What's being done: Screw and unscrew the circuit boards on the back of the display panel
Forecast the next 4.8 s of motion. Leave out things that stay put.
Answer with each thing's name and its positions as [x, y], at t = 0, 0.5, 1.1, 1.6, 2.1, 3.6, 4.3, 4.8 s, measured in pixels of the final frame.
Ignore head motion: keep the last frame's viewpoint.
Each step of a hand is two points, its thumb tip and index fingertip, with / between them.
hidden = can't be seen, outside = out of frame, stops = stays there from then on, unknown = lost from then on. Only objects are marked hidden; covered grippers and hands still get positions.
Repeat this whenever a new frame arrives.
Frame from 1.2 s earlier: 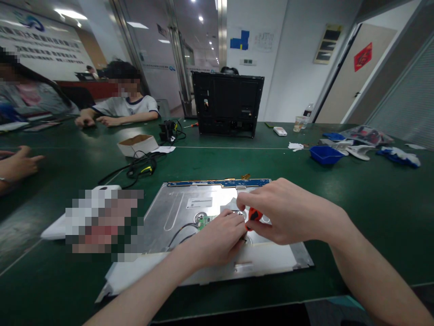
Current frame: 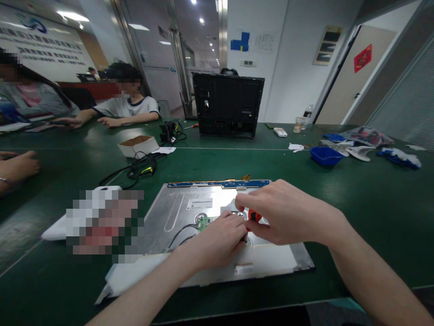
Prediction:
orange-handled screwdriver: [253, 216] [251, 217] [253, 216] [253, 214] [252, 216] [258, 210] [276, 224] [276, 236]
left hand: [243, 242]/[249, 239] [242, 243]/[247, 241] [244, 242]/[249, 238] [243, 241]/[247, 241] [243, 243]/[247, 240] [240, 246]/[244, 244] [152, 276]/[164, 245] unknown
right hand: [251, 223]/[248, 219] [250, 226]/[245, 219] [250, 222]/[247, 216] [245, 224]/[247, 213] [250, 223]/[246, 218] [253, 221]/[252, 211] [273, 220]/[268, 219] [268, 230]/[266, 219]

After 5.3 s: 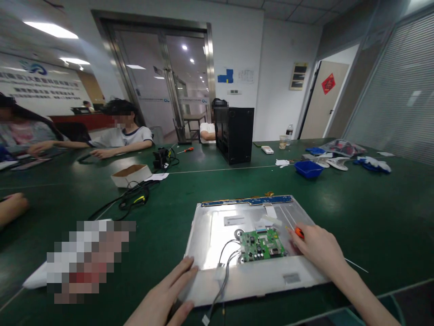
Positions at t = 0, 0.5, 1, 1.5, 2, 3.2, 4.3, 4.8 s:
silver display panel with circuit boards: [254, 244] [297, 232] [310, 223] [314, 219] [320, 213] [335, 208] hidden [376, 196]
orange-handled screwdriver: [301, 235] [320, 220] [333, 207] [353, 221] hidden [357, 212] hidden [362, 203]
left hand: [183, 304]/[196, 271] [257, 299]/[259, 256] [289, 283]/[280, 246] [296, 271]/[287, 239] [312, 259]/[299, 233] [334, 248]/[316, 224] [337, 259]/[322, 243] [286, 304]/[273, 293]
right hand: [291, 229]/[294, 238] [312, 216]/[311, 220] [326, 206]/[325, 209] [344, 222]/[345, 225] unknown

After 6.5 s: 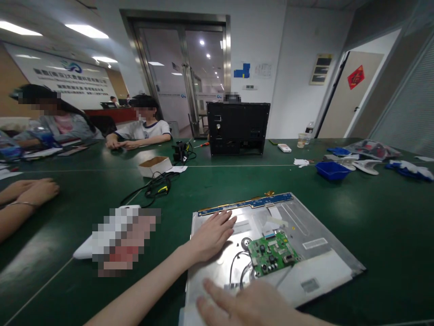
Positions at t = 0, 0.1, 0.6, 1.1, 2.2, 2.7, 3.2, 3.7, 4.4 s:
silver display panel with circuit boards: [261, 254] [257, 255] [242, 252] [235, 259] stops
orange-handled screwdriver: [279, 277] [267, 283] [306, 258] [291, 249] [275, 232] [260, 220] [222, 226] [255, 218] [256, 219]
left hand: [231, 232]/[237, 221] [230, 236]/[235, 223] [215, 228]/[221, 219] [210, 228]/[214, 226] [206, 264]/[208, 256] [208, 266]/[209, 263] [207, 263]/[208, 263] [207, 252]/[206, 254] [212, 233]/[214, 232]

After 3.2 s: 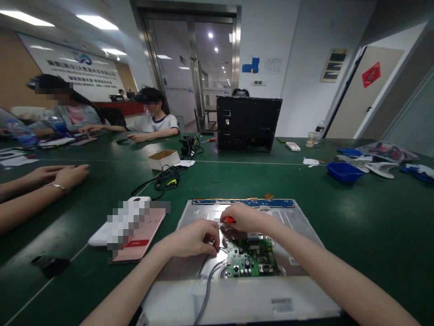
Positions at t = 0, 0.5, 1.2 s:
orange-handled screwdriver: [231, 220] [265, 215] [265, 215]
left hand: [217, 256]/[218, 256] [216, 245]/[215, 247] [222, 227]/[223, 226]
right hand: [222, 223]/[219, 213] [263, 215]/[255, 215] [266, 216]/[257, 216]

